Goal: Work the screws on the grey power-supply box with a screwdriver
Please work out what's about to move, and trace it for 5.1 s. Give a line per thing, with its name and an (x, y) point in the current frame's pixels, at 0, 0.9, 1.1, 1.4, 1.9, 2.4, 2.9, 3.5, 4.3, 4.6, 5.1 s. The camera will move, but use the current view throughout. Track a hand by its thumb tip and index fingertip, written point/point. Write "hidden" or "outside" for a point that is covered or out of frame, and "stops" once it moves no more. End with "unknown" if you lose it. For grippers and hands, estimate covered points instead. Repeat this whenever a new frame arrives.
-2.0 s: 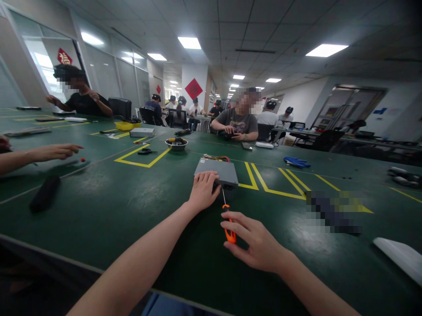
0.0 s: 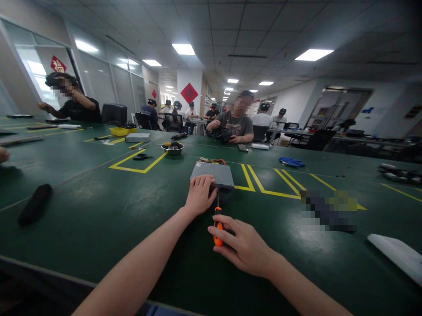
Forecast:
right hand: (218, 248)/(209, 230) (218, 242)/(215, 227) (218, 245)/(217, 226) (215, 247)/(217, 233) (217, 247)/(217, 228) (218, 248)/(211, 227) (215, 249)/(210, 232) (214, 252)/(218, 234) (216, 248)/(218, 230) (217, 247)/(213, 229) (215, 250)/(217, 233)

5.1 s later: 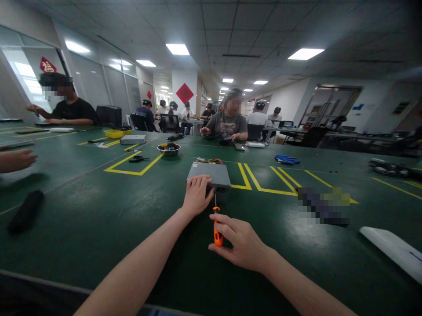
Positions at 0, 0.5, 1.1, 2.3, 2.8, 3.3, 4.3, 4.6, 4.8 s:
orange and black screwdriver: (217, 219) (218, 219) (217, 219) (234, 221) (235, 219) (229, 220) (234, 218) stops
right hand: (213, 249)/(214, 232) (214, 250)/(214, 229) (215, 250)/(209, 231) (231, 247)/(230, 232) (234, 240)/(232, 227) (223, 250)/(221, 231) (236, 249)/(232, 230) (234, 256)/(231, 238) (235, 253)/(234, 233)

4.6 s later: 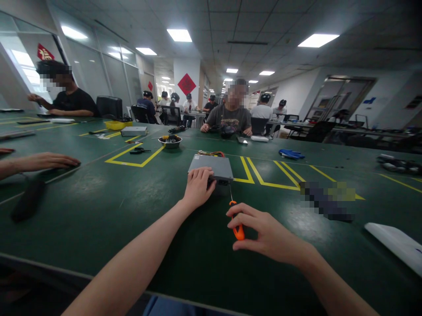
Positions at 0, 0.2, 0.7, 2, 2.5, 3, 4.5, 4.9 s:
orange and black screwdriver: (235, 212) (237, 211) (234, 212) (233, 212) (231, 210) (230, 209) (230, 211) (221, 211)
right hand: (235, 248)/(232, 231) (237, 245)/(236, 225) (235, 245)/(231, 224) (231, 246)/(229, 225) (232, 238)/(225, 219) (232, 236)/(224, 220) (227, 237)/(226, 222) (220, 237)/(218, 219)

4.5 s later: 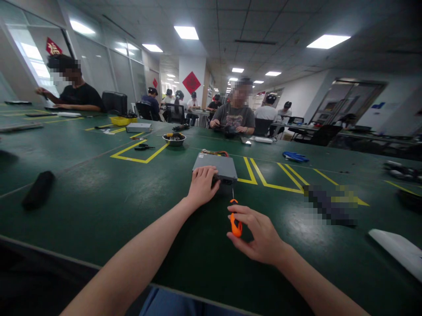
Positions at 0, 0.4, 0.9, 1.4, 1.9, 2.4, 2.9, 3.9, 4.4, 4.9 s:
orange and black screwdriver: (235, 211) (226, 210) (222, 212) (222, 210) (224, 210) (226, 209) (223, 210) stops
left hand: (218, 182)/(218, 174) (218, 182)/(218, 174) (218, 182)/(218, 174) (220, 185)/(227, 179) (217, 183)/(226, 174) (219, 178)/(221, 179) (218, 181)/(223, 174) stops
right hand: (231, 235)/(231, 220) (224, 235)/(222, 218) (218, 242)/(213, 225) (219, 237)/(215, 221) (220, 235)/(219, 221) (220, 234)/(223, 219) (218, 237)/(222, 223) (216, 240)/(216, 222) (220, 237)/(217, 217) (222, 236)/(216, 218)

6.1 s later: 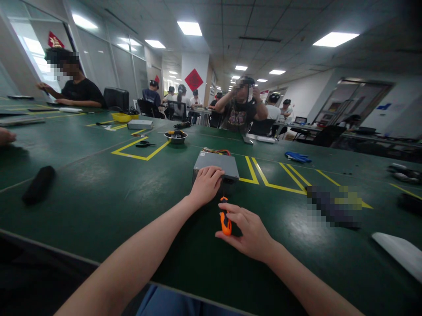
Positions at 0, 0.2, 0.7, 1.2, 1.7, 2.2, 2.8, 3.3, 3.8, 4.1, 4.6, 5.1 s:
orange and black screwdriver: (225, 209) (223, 210) (222, 210) (225, 209) (227, 208) (230, 208) (229, 209) (226, 211) (240, 212) (244, 209) stops
right hand: (219, 237)/(224, 220) (221, 238)/(217, 215) (221, 238)/(215, 218) (222, 238)/(216, 220) (224, 237)/(220, 219) (226, 234)/(224, 216) (225, 240)/(227, 218) (223, 241)/(221, 217) (237, 235)/(236, 220) (244, 229)/(241, 215) stops

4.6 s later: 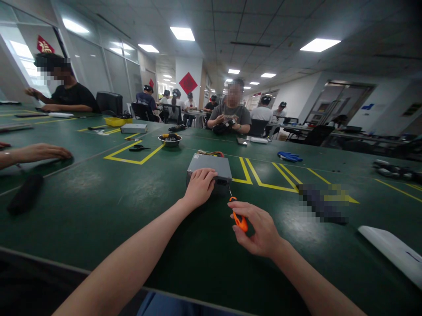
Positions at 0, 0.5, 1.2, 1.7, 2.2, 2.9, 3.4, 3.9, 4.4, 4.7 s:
orange and black screwdriver: (235, 208) (235, 208) (234, 209) (228, 211) (231, 208) (228, 210) (224, 213) (226, 212) stops
right hand: (236, 227)/(232, 214) (235, 228)/(229, 215) (234, 229)/(229, 215) (221, 238)/(221, 222) (230, 230)/(227, 217) (227, 236)/(225, 219) (221, 242)/(216, 225) (222, 238)/(217, 222) (224, 240)/(218, 225) (223, 241)/(227, 225)

